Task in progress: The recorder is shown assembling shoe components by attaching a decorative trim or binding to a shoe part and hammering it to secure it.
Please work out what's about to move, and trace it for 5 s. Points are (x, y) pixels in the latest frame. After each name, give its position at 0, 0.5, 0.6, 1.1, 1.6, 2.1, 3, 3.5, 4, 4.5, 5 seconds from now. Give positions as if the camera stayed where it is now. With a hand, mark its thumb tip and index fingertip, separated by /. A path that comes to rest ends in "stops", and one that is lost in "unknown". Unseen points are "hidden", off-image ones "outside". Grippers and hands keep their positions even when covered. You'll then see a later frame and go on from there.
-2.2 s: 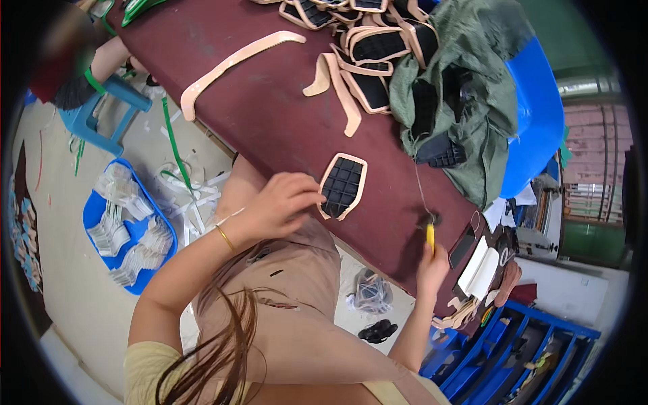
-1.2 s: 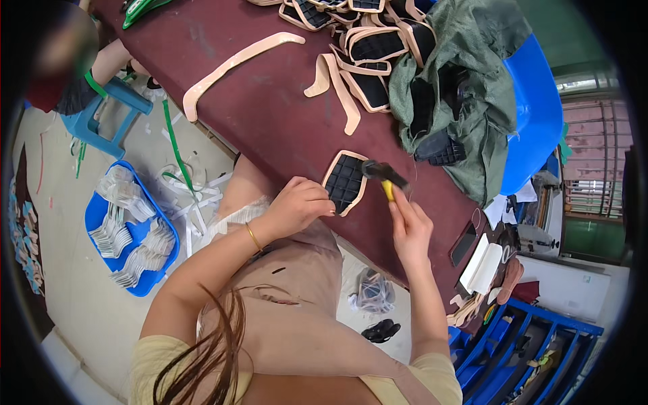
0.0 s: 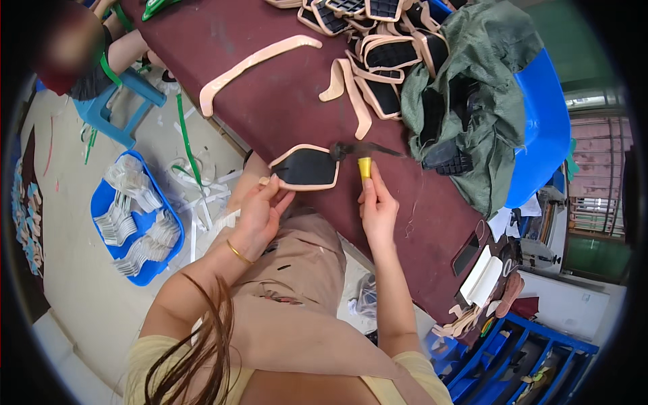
yellow-handled hammer: (364, 167) (356, 203) (352, 213) (422, 230) (418, 234) (421, 233) (356, 190) (381, 204) (364, 240) (361, 207) (417, 225)
black sole piece with beige trim: (306, 168) (302, 171) (301, 172) outside outside stops
black sole piece with beige trim: (391, 54) (391, 54) (391, 54) (391, 54) (391, 52) (401, 54) (335, 188) (346, 191) (345, 185) (346, 173) outside
left hand: (272, 178)/(277, 179) (270, 180)/(277, 180) (269, 179)/(276, 180) outside (369, 59)/(347, 57) (368, 72)/(353, 74) (315, 168)/(301, 175) (318, 173)/(305, 181) (313, 190)/(305, 202) (316, 193)/(307, 204) outside
right hand: (378, 179)/(381, 163) (360, 218)/(366, 200) (358, 230)/(364, 213) (416, 243)/(427, 233) (414, 245)/(424, 236) (418, 241)/(429, 232) (355, 209)/(359, 196) (389, 218)/(399, 200) (357, 257)/(361, 239) (364, 223)/(366, 208) (413, 236)/(423, 225)

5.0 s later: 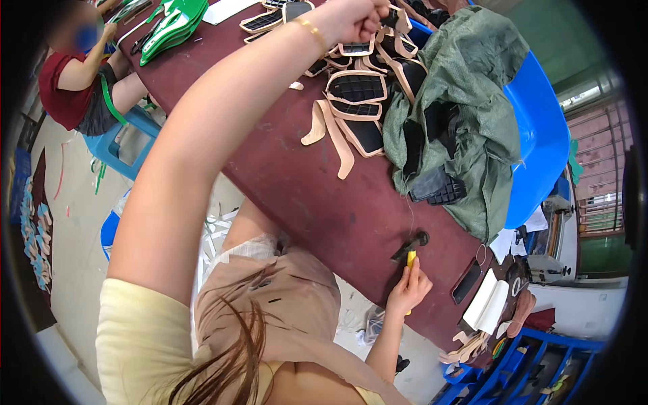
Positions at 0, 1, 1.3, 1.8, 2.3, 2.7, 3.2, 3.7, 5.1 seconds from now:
black sole piece with beige trim: (390, 17) (354, 9) stops
beige trim strip: (331, 125) (329, 226) (336, 242) (333, 258) (330, 238) (340, 239) (327, 237) (329, 234) (321, 230)
left hand: (379, 8)/(375, 26) (314, 239)/(309, 249) (316, 231)/(327, 232) (330, 233)/(339, 230) (319, 242)/(329, 223) (325, 245)/(335, 223) (317, 240)/(325, 213) (316, 241)/(320, 206) (312, 239)/(314, 196)
right hand: (409, 270)/(418, 259) (332, 234)/(314, 228) (337, 246)/(313, 260) (337, 263)/(333, 264) (338, 244)/(356, 240) (336, 242)/(356, 242) (336, 241)/(357, 237) (329, 235)/(351, 239) (317, 239)/(342, 235)

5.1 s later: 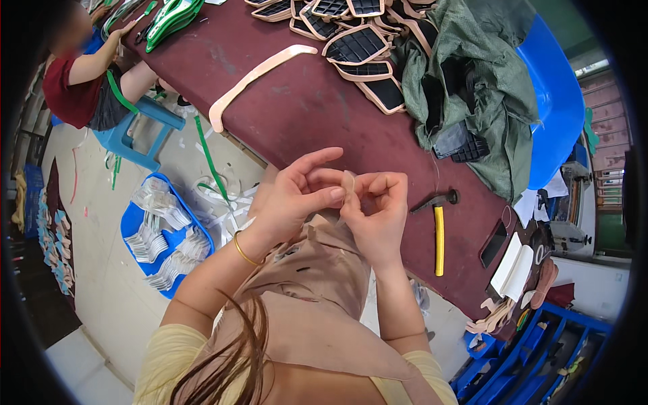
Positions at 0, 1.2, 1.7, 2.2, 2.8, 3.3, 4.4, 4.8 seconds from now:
beige trim strip: (347, 186) (277, 171) (441, 192) (444, 109) (464, 163) (469, 199) (347, 199) (355, 217)
black gridded sole piece: hidden hidden hidden hidden (352, 102) (344, 154) (352, 159) (354, 177)
left hand: (339, 192)/(337, 150) (264, 109)/(276, 115) (451, 175)/(433, 194) (468, 87)/(474, 81) (364, 73)/(363, 71) (346, 175)/(326, 150) (340, 159)/(337, 154) (337, 176)/(340, 165)
right hand: (344, 193)/(370, 187) (376, 296)/(381, 290) (391, 224)/(383, 212) (441, 124)/(441, 121) (483, 126)/(477, 121) (503, 207)/(504, 163) (368, 200)/(383, 200) (377, 214)/(388, 209)

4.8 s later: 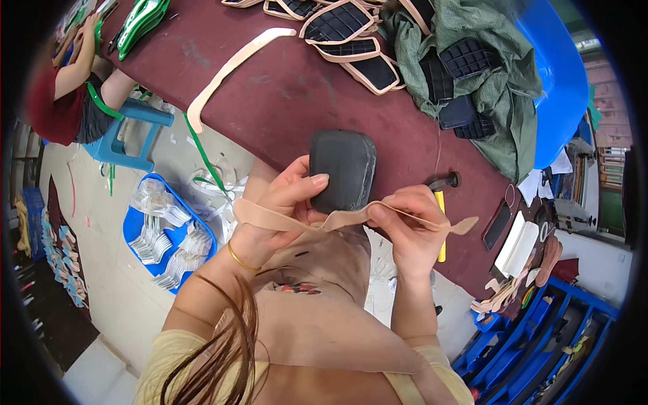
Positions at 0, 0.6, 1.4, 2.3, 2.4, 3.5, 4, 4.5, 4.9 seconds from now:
beige trim strip: (346, 217) (344, 248) (340, 292) (353, 229) (354, 224) (336, 219) (329, 218) (361, 193) (348, 159)
black gridded sole piece: (342, 172) (345, 193) (335, 223) (376, 170) (382, 166) (362, 199) (358, 204) (340, 201) (336, 196)
left hand: (323, 174)/(328, 158) (325, 201)/(342, 170) (309, 252)/(338, 195) (352, 204)/(351, 151) (348, 193)/(344, 146) (335, 152)/(343, 140) (331, 154)/(342, 149) (322, 148)/(341, 161) (318, 145)/(330, 164)
right hand: (369, 212)/(380, 206) (371, 218)/(388, 208) (383, 215)/(392, 203) (366, 196)/(406, 144) (373, 191)/(408, 142) (372, 201)/(367, 163) (362, 220)/(366, 167) (350, 227)/(368, 173) (350, 161)/(355, 156)

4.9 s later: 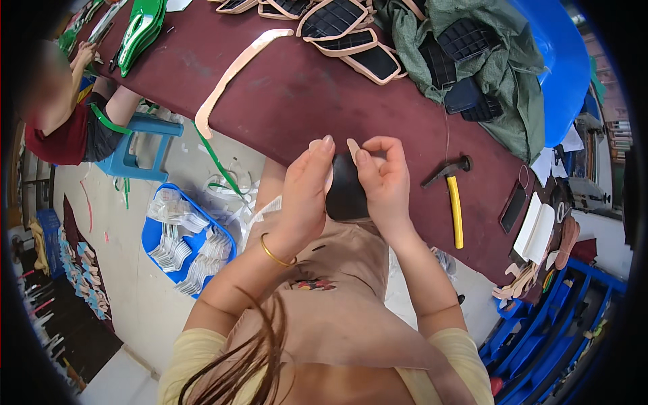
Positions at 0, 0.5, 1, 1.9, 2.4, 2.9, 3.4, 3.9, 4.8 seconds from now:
beige trim strip: (353, 152) (389, 213) (298, 246) (391, 144) (321, 130) (329, 124) (285, 184) (368, 99) (364, 126)
black gridded sole piece: (345, 189) (355, 205) (319, 254) (396, 175) (334, 179) (336, 169) (299, 175) (373, 139) (356, 159)
left hand: (321, 141)/(336, 158) (351, 154)/(358, 127) (338, 125)/(388, 149) (382, 185)/(370, 146) (263, 117)/(343, 119) (280, 128)/(338, 113) (273, 125)/(308, 151) (350, 179)/(353, 195) (349, 131)/(357, 126)
right hand: (355, 153)/(361, 148) (385, 151)/(359, 148) (313, 268)/(322, 262) (436, 174)/(418, 152) (365, 194)/(348, 200) (352, 200)/(349, 213) (321, 202)/(328, 186) (375, 163)/(379, 159) (380, 138)/(373, 135)

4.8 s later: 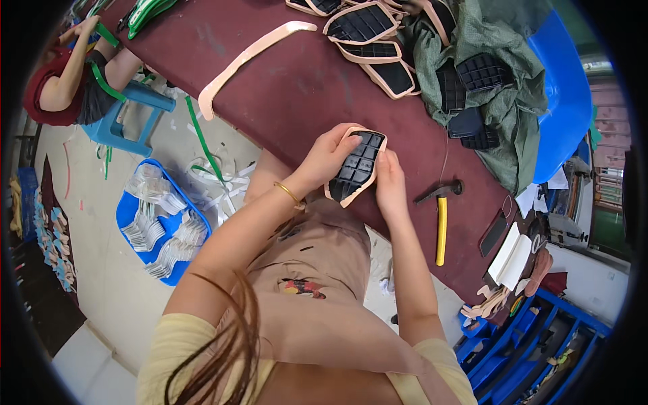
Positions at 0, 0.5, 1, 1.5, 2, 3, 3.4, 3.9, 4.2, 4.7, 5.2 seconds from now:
yellow-handled hammer: (442, 216) (442, 216) (442, 216) (442, 216) (442, 216) (399, 184) (403, 172) (388, 205) (411, 168) (417, 167) (438, 203)
beige trim strip: (371, 133) (370, 139) (372, 144) (378, 142) (378, 146) (361, 131) (363, 132) (361, 130) (362, 150) (403, 38) (391, 2)
black gridded sole piece: (356, 164) (355, 171) (358, 175) (357, 171) (355, 174) (354, 161) (356, 162) (354, 160) (350, 156) (385, 35) outside
left hand: (357, 135)/(364, 131) (364, 144)/(369, 142) (369, 152)/(368, 149) (365, 134)/(366, 144) (366, 138)/(366, 146) (339, 197)/(342, 190) (339, 197)/(342, 192) (339, 197)/(342, 193) (348, 163)/(346, 164) (382, 26)/(385, 29) (324, 8)/outside
right hand: (384, 148)/(376, 143) (389, 144)/(382, 149) (377, 143)/(379, 150) (392, 153)/(385, 144) (389, 155)/(385, 148) (400, 193)/(403, 182) (399, 173)/(401, 165) (385, 206)/(387, 193) (409, 177)/(414, 164) (409, 151)/(417, 138) (439, 224)/(447, 210)

